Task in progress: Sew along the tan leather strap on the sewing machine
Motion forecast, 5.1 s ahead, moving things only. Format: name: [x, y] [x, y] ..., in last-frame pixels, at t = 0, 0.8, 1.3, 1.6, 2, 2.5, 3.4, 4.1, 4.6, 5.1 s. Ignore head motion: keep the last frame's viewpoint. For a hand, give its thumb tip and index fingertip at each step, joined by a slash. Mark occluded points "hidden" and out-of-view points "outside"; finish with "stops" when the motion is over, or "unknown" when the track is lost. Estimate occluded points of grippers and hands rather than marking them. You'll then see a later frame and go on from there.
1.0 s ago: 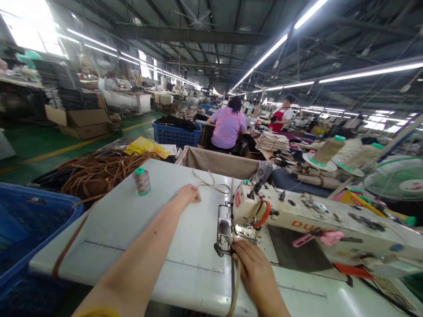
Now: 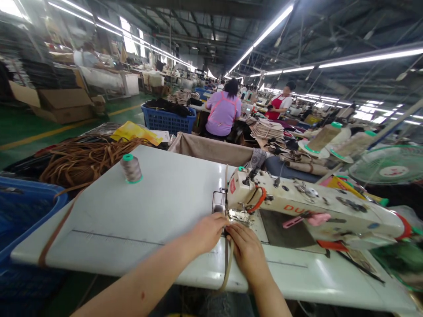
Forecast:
long tan leather strap: [230, 248] [230, 258] [229, 260] [228, 258] [228, 256] [229, 257] [230, 258] [237, 253] [236, 248] [234, 247]
left hand: [220, 227]/[232, 226] [226, 233]/[232, 228] [224, 235]/[232, 228] [226, 236]/[233, 231] [219, 236]/[232, 232] [216, 234]/[233, 232] [221, 235]/[232, 230] [227, 237]/[233, 232] stops
right hand: [231, 236]/[225, 227] [234, 237]/[227, 226] [238, 244]/[231, 235] [254, 247]/[242, 236] [305, 222]/[305, 206] [304, 188]/[303, 184] [238, 263]/[232, 260] [261, 283]/[253, 272] [246, 267]/[237, 256] [239, 275]/[234, 260]

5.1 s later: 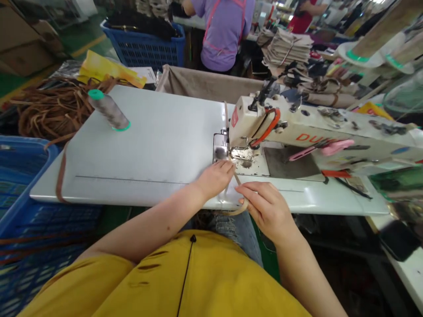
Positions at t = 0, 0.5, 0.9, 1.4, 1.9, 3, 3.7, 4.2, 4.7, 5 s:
long tan leather strap: [237, 180] [240, 181] [237, 180] [232, 194] [231, 190] [232, 187] [233, 186] [233, 184] [234, 178] [235, 179]
left hand: [230, 173]/[234, 167] [230, 174]/[235, 167] [230, 174]/[235, 167] [230, 173]/[236, 168] [228, 170]/[237, 163] [233, 171]/[237, 164] [227, 171]/[238, 164] [225, 171]/[238, 164] [185, 170]/[186, 157] [125, 157]/[111, 143]
right hand: [241, 200]/[236, 189] [248, 208]/[243, 194] [241, 196]/[235, 187] [237, 184]/[230, 177] [235, 175]/[227, 165] [235, 175]/[230, 166] [237, 175]/[229, 163] [235, 175]/[229, 164] [231, 178]/[230, 165] [232, 178]/[229, 165]

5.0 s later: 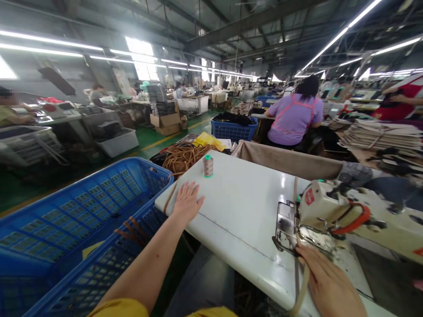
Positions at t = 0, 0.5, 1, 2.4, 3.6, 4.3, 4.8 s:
long tan leather strap: [305, 271] [304, 271] [304, 274] [299, 281] [299, 285] [301, 282] [300, 273]
left hand: [203, 198]/[198, 185] [176, 241]/[176, 225] [190, 246]/[188, 253] [288, 252]/[305, 250] [291, 254]/[306, 252] [291, 254]/[307, 253] [283, 250]/[304, 250]
right hand: [300, 266]/[296, 246] [299, 265]/[295, 245] [301, 265]/[298, 248] [303, 264]/[298, 249] [305, 265]/[298, 249] [308, 266]/[300, 251] [310, 268]/[300, 251]

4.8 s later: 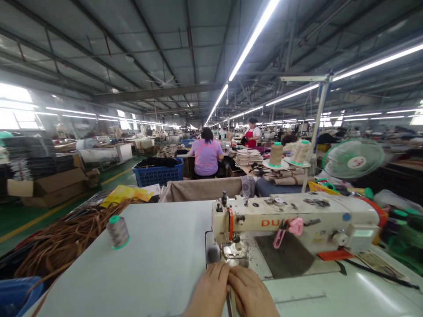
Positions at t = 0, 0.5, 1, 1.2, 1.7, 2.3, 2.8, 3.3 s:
long tan leather strap: [231, 298] [231, 295] [232, 301] [232, 302] [232, 302] [232, 306] [231, 307] [231, 310]
left hand: [216, 283]/[230, 267] [216, 282]/[230, 269] [216, 282]/[231, 268] [218, 281]/[231, 269] [224, 280]/[231, 273] stops

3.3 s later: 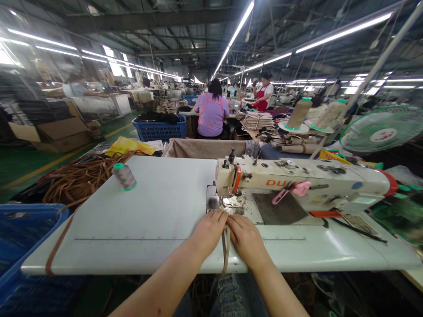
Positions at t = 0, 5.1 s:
long tan leather strap: [226, 240] [217, 235]
left hand: [221, 222]/[228, 216] [212, 223]/[221, 212]
right hand: [228, 225]/[222, 217] [219, 228]/[223, 224]

